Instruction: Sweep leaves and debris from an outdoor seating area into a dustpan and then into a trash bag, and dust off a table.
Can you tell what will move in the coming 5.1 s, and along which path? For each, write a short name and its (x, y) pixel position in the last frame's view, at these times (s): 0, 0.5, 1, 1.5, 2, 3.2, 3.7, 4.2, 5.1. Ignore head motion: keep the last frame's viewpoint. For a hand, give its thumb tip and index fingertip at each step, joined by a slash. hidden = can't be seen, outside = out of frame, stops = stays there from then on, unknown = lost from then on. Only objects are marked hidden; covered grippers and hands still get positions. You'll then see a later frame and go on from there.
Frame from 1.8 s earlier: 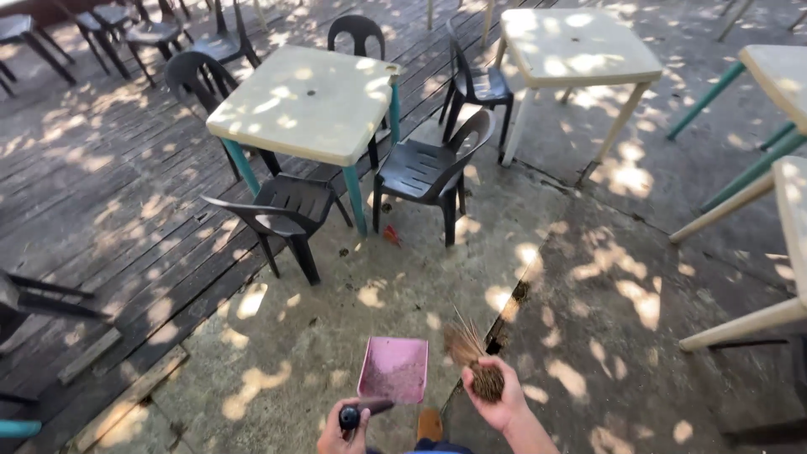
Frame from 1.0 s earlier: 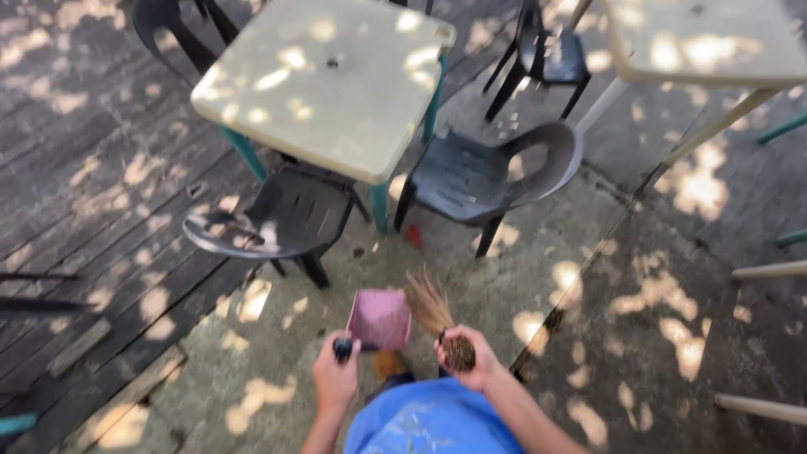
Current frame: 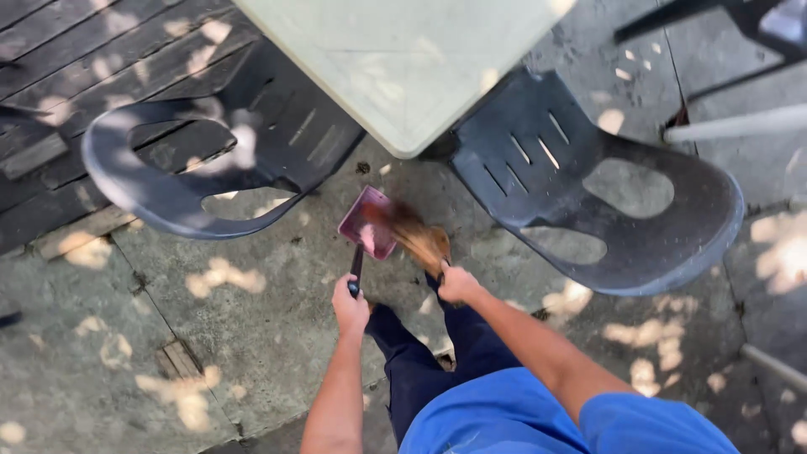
pink dustpan with long black handle: (371, 223) (341, 296) (256, 423) outside outside outside outside outside outside
stick hand broom: (421, 242) (403, 281) (257, 369) outside outside outside outside outside outside
red-orange leaf: (376, 214) (360, 258) (300, 336) (233, 414) outside outside outside outside outside
left hand: (361, 291)/(356, 279) (338, 385)/(325, 381) outside outside outside outside outside outside outside
right hand: (443, 289)/(446, 264) (459, 320)/(452, 303) (325, 384)/(310, 363) outside outside outside outside outside outside

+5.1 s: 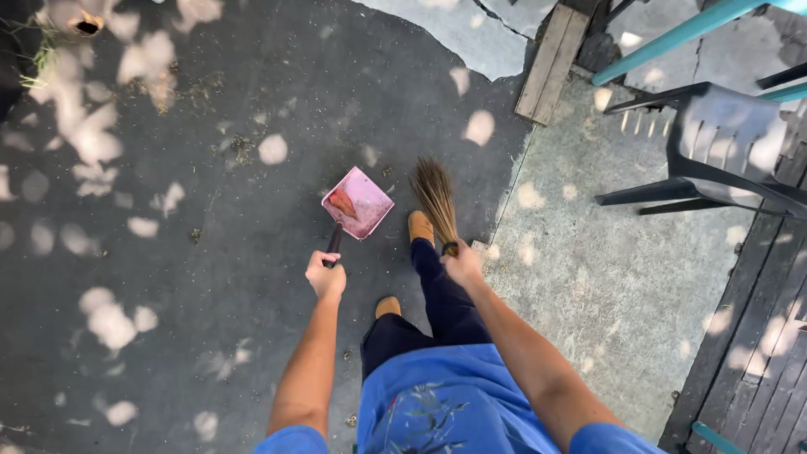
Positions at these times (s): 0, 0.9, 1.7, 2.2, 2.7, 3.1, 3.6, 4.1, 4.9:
pink dustpan with long black handle: (357, 203) (288, 159) outside outside outside outside outside outside outside
stick hand broom: (438, 206) (377, 133) (35, 96) outside outside outside outside outside outside
red-orange leaf: (342, 203) (276, 167) outside outside outside hidden hidden hidden hidden
left hand: (334, 265)/(334, 260) (277, 262)/(268, 260) outside outside outside outside outside outside outside
right hand: (439, 259)/(454, 242) (420, 179)/(425, 155) (106, 118)/(127, 97) outside outside outside outside outside outside

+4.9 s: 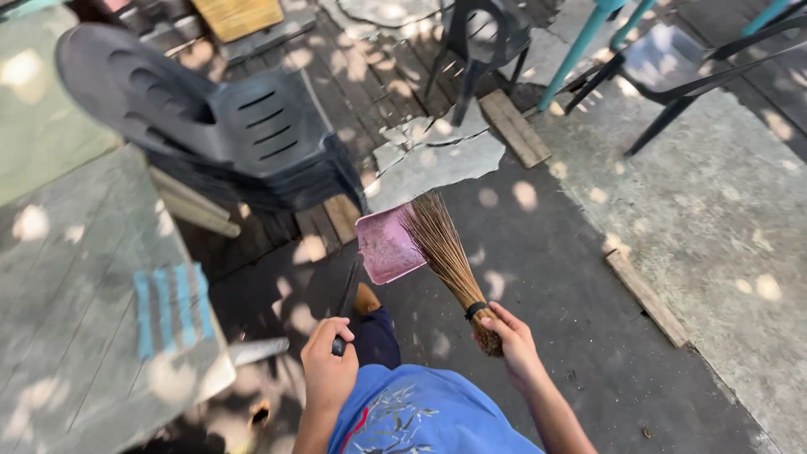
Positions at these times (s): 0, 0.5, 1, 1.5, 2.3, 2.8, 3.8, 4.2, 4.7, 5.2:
pink dustpan with long black handle: (391, 243) (398, 117) outside outside outside outside outside outside outside outside
stick hand broom: (451, 265) (447, 117) (441, 8) outside outside outside outside outside outside outside
left hand: (347, 348)/(347, 340) (364, 151)/(365, 139) outside outside outside outside outside outside outside outside
right hand: (488, 324)/(489, 304) (473, 156)/(479, 153) (460, 36)/(466, 38) outside outside outside outside outside outside outside

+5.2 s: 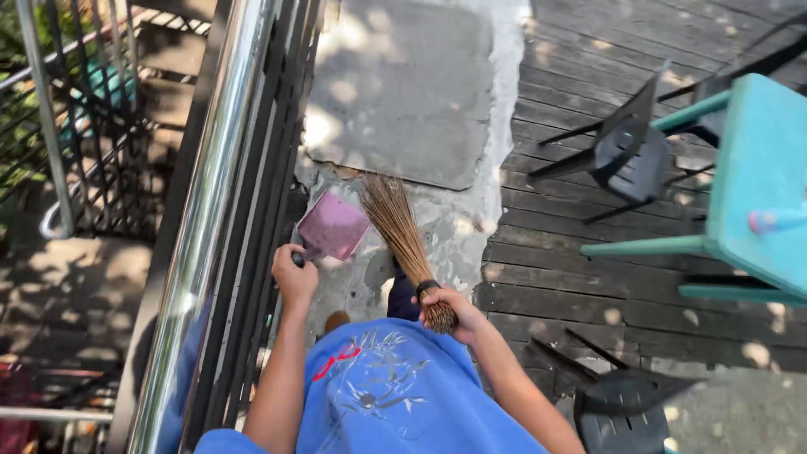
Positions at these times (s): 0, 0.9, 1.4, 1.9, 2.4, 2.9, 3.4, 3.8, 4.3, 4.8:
pink dustpan with long black handle: (333, 226) (335, 137) (338, 134) (352, 116) (354, 120) (353, 119) (350, 132) (353, 136) (360, 132) (350, 129)
stick hand broom: (405, 246) (378, 146) (391, 139) (416, 109) (394, 156) (411, 91) (373, 156) (387, 96) (383, 143) (418, 112)
small brown dry leaf: (347, 173) (355, 120) (364, 105) (369, 86) (343, 111) (343, 111) (335, 136) (342, 132) (347, 135) (336, 142)
left hand: (305, 265)/(303, 254) (342, 188)/(337, 177) (355, 166)/(353, 163) (364, 155)/(362, 149) (362, 159)/(361, 155) (358, 155)/(359, 152) (361, 161)/(355, 163) (374, 165)/(367, 167) (358, 162)/(353, 164) (343, 175)/(340, 184)
right hand: (425, 301)/(424, 296) (397, 178)/(397, 177) (412, 166)/(415, 165) (424, 155)/(431, 137) (432, 192)/(429, 177) (419, 133)/(423, 119) (409, 187)/(405, 179) (403, 146)/(405, 131) (410, 172)/(407, 151) (452, 138)/(444, 132)

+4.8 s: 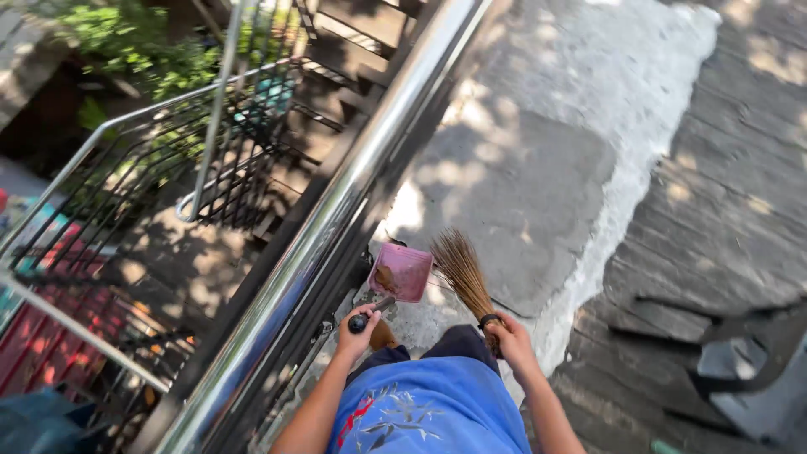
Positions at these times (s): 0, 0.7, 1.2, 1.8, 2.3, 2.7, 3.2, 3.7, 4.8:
pink dustpan with long black handle: (401, 272) (352, 433) outside outside outside outside outside outside hidden
stick hand broom: (469, 285) (413, 353) outside outside outside outside outside outside outside
small brown dry leaf: (385, 279) (346, 453) outside outside outside outside outside outside outside
left hand: (378, 315)/(372, 321) outside outside outside outside outside outside outside outside
right hand: (493, 328)/(490, 312) (447, 351)/(436, 350) outside outside outside outside outside outside outside

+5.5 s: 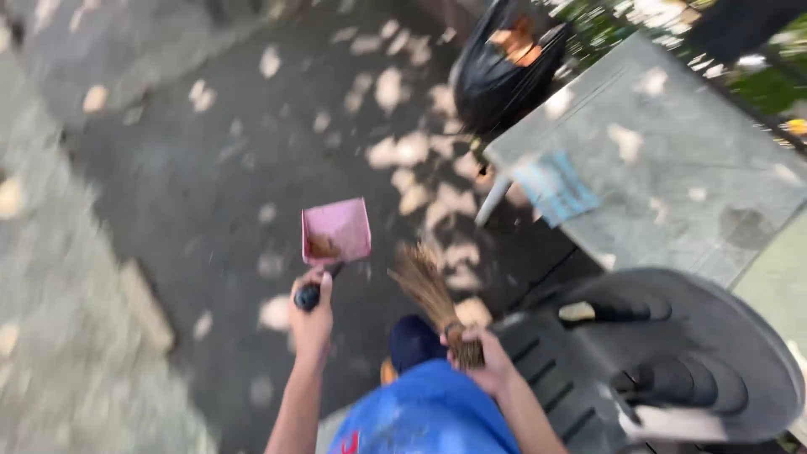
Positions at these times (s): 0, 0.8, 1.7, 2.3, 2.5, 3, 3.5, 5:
pink dustpan with long black handle: (335, 232) outside outside outside outside outside (235, 18) outside
stick hand broom: (436, 303) (473, 81) outside outside outside outside outside outside
small brown dry leaf: (322, 246) outside hidden hidden hidden hidden hidden hidden
left hand: (329, 276)/(325, 284) (460, 1)/outside outside outside outside outside/(332, 2) (269, 26)/(266, 30) outside
right hand: (463, 331)/(453, 334) (486, 95)/(489, 103) outside outside outside outside outside outside

